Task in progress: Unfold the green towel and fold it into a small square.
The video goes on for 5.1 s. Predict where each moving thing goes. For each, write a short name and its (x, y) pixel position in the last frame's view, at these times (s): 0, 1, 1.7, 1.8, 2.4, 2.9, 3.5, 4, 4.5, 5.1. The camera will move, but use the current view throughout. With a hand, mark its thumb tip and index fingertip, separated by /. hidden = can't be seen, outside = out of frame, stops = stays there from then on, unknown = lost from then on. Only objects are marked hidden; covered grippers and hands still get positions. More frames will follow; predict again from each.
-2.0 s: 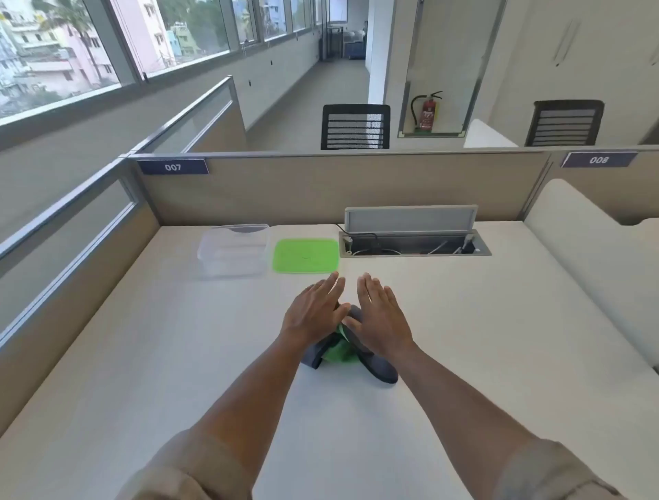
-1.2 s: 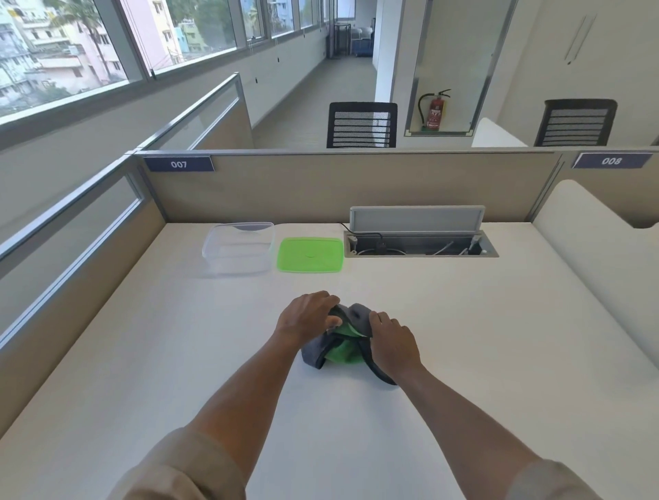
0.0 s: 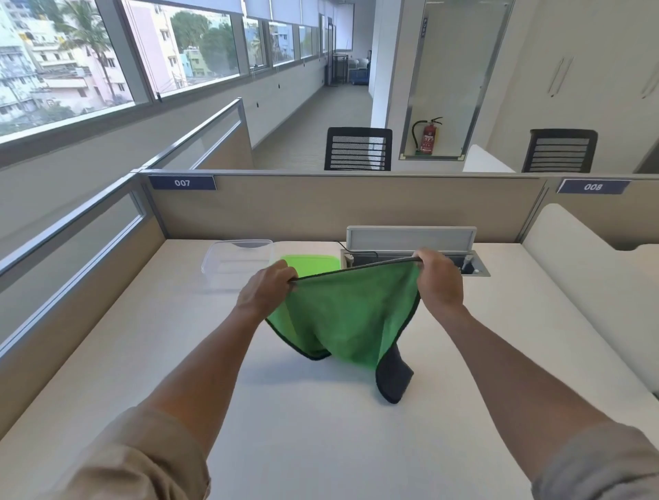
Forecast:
green towel with black trim: (348, 318) (352, 334) (354, 365) (355, 361) (355, 354) stops
left hand: (294, 283)/(293, 279) (254, 326)/(257, 320) (264, 337)/(275, 330) (269, 326)/(279, 319) (282, 317)/(283, 315) (280, 320)/(282, 319) (289, 329)/(277, 334) stops
right hand: (435, 272)/(420, 265) (466, 338)/(457, 323) (443, 350)/(445, 354) (441, 341)/(442, 345) (427, 328)/(431, 331) (421, 335)/(425, 328) (300, 369)/(306, 356) (290, 389)/(279, 381) (290, 379)/(282, 373) (287, 375)/(286, 364)

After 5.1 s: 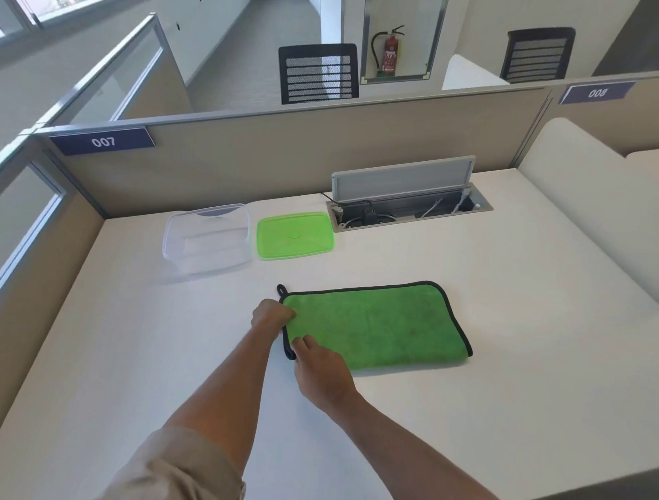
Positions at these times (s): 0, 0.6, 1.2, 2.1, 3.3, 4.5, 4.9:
green towel with black trim: (373, 326) (391, 326) (421, 322) (421, 322) (417, 326) (417, 311) (417, 304)
left hand: (292, 314)/(284, 318) (336, 278)/(330, 285) (433, 285)/(434, 291) (452, 308)/(450, 296) (394, 376)/(392, 337) (372, 325)/(373, 320) (377, 297)/(373, 310)
right hand: (304, 368)/(300, 356) (339, 350)/(338, 343) (455, 348)/(454, 343) (473, 368)/(472, 334) (476, 372)/(460, 345) (455, 327)/(457, 316) (452, 291)/(453, 295)

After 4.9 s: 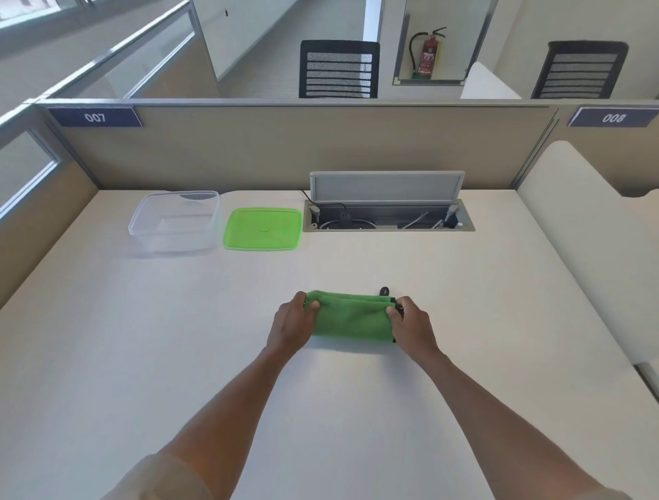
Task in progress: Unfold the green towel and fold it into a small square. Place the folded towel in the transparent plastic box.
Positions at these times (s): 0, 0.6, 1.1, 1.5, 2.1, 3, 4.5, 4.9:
green towel with black trim: (351, 315) (352, 315) (356, 314) (348, 313) (351, 315) (343, 311) (175, 205) (184, 212)
left hand: (312, 302)/(304, 314) (312, 301)/(309, 296) (348, 328)/(335, 313) (342, 331)/(333, 305) (326, 313)/(320, 301) (313, 304)/(311, 303) (131, 196)/(131, 209) (145, 201)/(134, 192)
right hand: (391, 308)/(393, 313) (387, 295)/(392, 298) (381, 301)/(381, 287) (356, 324)/(357, 296) (378, 311)/(398, 299) (365, 312)/(378, 312) (190, 193)/(199, 197) (198, 204)/(210, 199)

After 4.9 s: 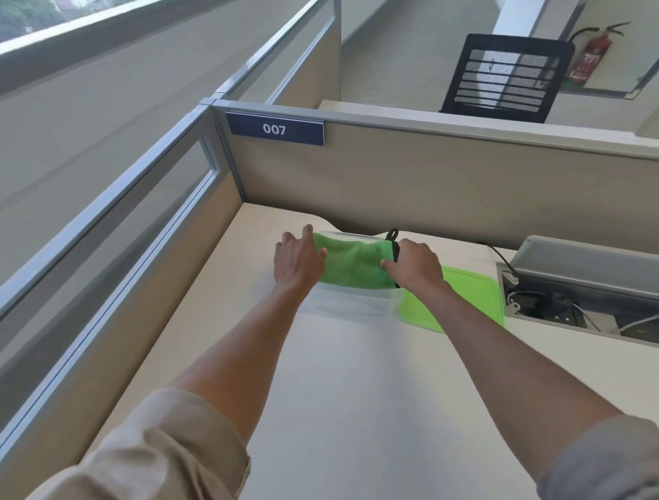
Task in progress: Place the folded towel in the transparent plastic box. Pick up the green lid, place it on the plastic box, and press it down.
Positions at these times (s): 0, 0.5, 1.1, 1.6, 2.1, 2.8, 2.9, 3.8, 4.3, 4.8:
green towel with black trim: (353, 262) (352, 278) stops
green plastic lid: (453, 299) (453, 299) (453, 299) (453, 299) (453, 299) (449, 301) (449, 301) (493, 294) (425, 257) (361, 257)
left hand: (322, 249)/(308, 233) (318, 264)/(317, 251) (316, 270)/(305, 224) (320, 256)/(311, 219) (409, 307)/(420, 307) (415, 323)/(428, 321) (414, 322)/(426, 321) (447, 295)/(463, 282) (374, 249)/(369, 231) (321, 254)/(302, 234)
right hand: (385, 262)/(399, 258) (388, 274)/(390, 260) (388, 277)/(389, 258) (381, 268)/(393, 251) (460, 290)/(467, 280) (522, 350)/(507, 333) (525, 352)/(507, 333) (583, 321)/(568, 305) (514, 255)/(523, 242) (410, 261)/(421, 238)

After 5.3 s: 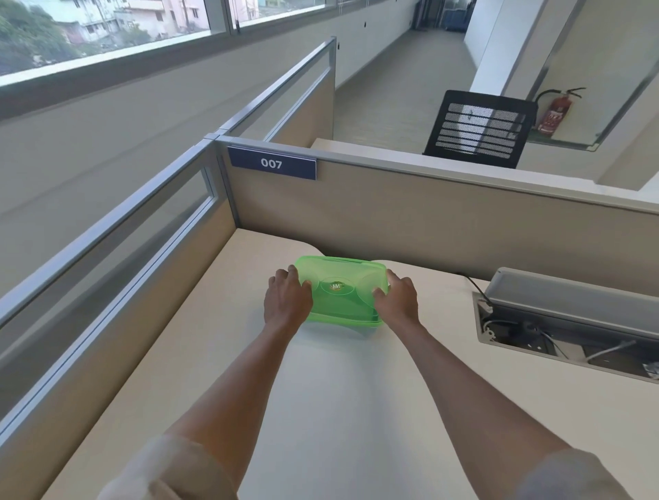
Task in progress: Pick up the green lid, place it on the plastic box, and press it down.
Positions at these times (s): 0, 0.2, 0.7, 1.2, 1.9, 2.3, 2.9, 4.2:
left hand: (305, 280)/(289, 268) (307, 280)/(293, 266) (307, 279)/(294, 266) (309, 281)/(294, 270) (308, 278)/(296, 262) (302, 283)/(295, 260) (305, 285)/(304, 257) (334, 275)/(324, 250)
right hand: (377, 289)/(387, 271) (378, 290)/(389, 274) (384, 287)/(390, 273) (389, 289)/(390, 274) (382, 291)/(389, 278) (380, 290)/(389, 274) (381, 294)/(382, 270) (358, 282)/(375, 261)

